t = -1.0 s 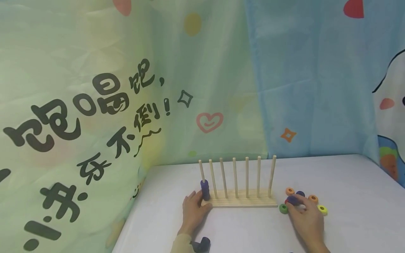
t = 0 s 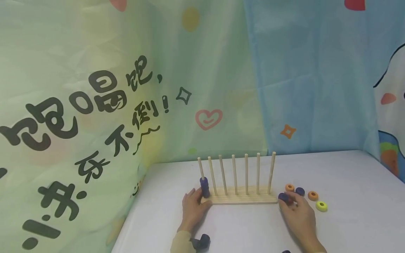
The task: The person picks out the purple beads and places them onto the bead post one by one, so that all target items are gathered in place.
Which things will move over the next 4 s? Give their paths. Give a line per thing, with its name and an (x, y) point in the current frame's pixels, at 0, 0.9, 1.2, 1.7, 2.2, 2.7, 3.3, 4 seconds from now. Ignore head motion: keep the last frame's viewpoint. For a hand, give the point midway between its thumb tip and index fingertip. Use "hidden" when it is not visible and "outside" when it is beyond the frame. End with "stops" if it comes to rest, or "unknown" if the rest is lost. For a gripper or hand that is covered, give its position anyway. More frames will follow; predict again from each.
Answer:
purple bead: (283, 197) (265, 203) (265, 203) (257, 206) (251, 207) (244, 205) (232, 205) (226, 193)
right hand: (285, 194) (267, 199) (266, 200) (259, 203) (254, 203) (247, 203) (235, 202) (229, 191)

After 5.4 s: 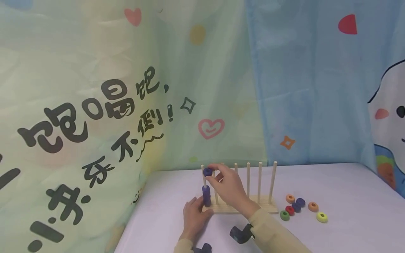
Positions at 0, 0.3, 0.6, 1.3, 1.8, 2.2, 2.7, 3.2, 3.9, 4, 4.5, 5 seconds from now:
purple bead: (208, 171) (205, 167) (204, 163) (203, 166) (204, 179) (205, 184) stops
right hand: (212, 171) (209, 166) (209, 162) (206, 165) (207, 167) (210, 166) (222, 177) (233, 192) (243, 206) (245, 206) (255, 206) (266, 205)

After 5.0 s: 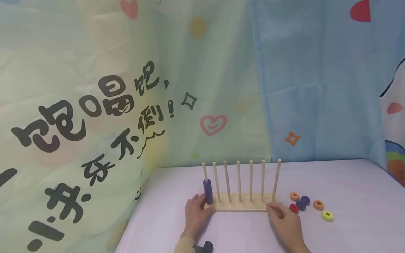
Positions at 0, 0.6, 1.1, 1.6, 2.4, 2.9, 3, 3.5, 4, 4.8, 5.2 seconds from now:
purple bead: (301, 205) (301, 205) (301, 205) (301, 204) (300, 205) (302, 205) (302, 205) (301, 204) (293, 202) (273, 206) (268, 208)
right hand: (270, 203) (292, 199) (307, 202) (305, 203) (303, 203) (306, 202) (306, 202) (304, 200) (293, 199) (275, 203) (269, 204)

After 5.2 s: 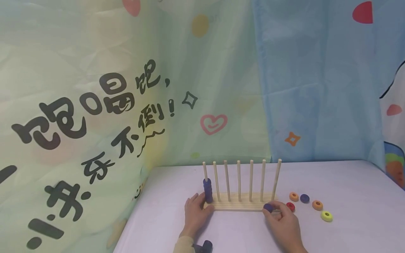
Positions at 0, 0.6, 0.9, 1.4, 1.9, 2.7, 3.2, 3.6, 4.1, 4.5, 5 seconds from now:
purple bead: (268, 207) (264, 208) (262, 209) (258, 207) (248, 202) (236, 196) (227, 189) (222, 186) (218, 176) (214, 169) (207, 163)
right hand: (269, 204) (265, 205) (262, 206) (259, 204) (250, 200) (238, 194) (230, 186) (224, 184) (222, 175) (218, 169) (212, 162)

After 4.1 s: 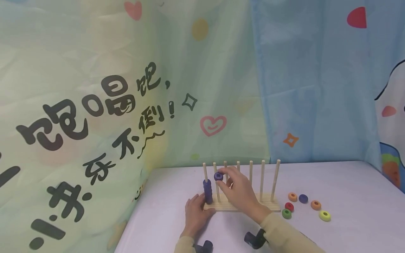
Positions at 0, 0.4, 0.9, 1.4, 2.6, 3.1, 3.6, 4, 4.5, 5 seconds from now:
purple bead: (218, 176) (214, 170) (208, 164) (205, 161) (206, 178) stops
right hand: (222, 175) (218, 169) (212, 163) (210, 159) (210, 163) (215, 167) (219, 182) (225, 190) (241, 196) (256, 194)

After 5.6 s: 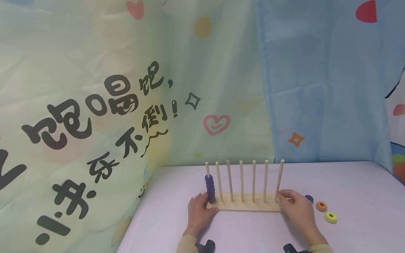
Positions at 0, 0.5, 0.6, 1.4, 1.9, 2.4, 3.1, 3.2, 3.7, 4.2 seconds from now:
purple bead: (309, 199) (309, 199) (309, 199) (309, 199) (307, 201) (306, 202) (305, 197) (304, 197) (291, 198) (281, 199)
right hand: (282, 192) (295, 191) (297, 190) (311, 193) (308, 196) (308, 198) (306, 193) (305, 193) (292, 193) (281, 196)

